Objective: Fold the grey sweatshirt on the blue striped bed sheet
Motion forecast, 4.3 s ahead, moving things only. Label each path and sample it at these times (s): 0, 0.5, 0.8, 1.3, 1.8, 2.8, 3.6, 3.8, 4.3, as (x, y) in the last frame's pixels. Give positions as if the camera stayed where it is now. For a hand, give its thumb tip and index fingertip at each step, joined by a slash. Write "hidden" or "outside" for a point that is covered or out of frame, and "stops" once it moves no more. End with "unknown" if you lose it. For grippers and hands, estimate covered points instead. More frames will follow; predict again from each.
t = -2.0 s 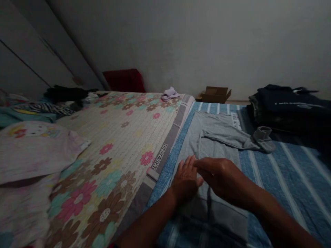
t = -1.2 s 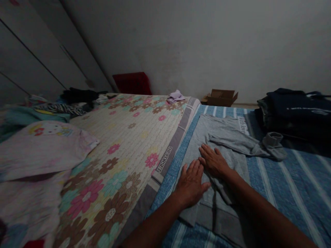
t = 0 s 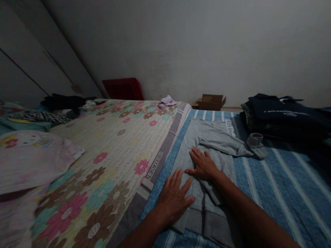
grey sweatshirt: (208, 168) (206, 167) (206, 165) (204, 162) (203, 158) (203, 159) (206, 164) stops
left hand: (193, 199)/(192, 179) (191, 187)/(188, 170) (187, 182)/(184, 167) (189, 148)/(189, 142) (190, 143)/(188, 137) (192, 143)/(190, 139) (195, 145)/(194, 141) (195, 145)/(194, 140) (193, 184)/(186, 164)

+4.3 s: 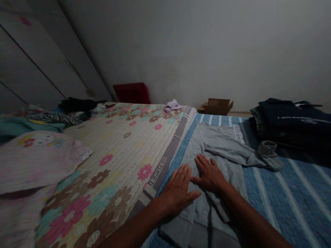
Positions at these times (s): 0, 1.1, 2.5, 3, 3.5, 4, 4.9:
grey sweatshirt: (214, 174) (210, 167) (212, 170) (213, 171) (212, 169) (211, 169) (211, 166)
left hand: (199, 193)/(191, 170) (195, 203)/(188, 175) (206, 173)/(202, 159) (205, 162)/(202, 153) (211, 157)/(202, 146) (207, 154)/(202, 146) (200, 146)/(197, 141)
right hand: (190, 178)/(195, 159) (188, 176)/(193, 159) (208, 176)/(211, 164) stops

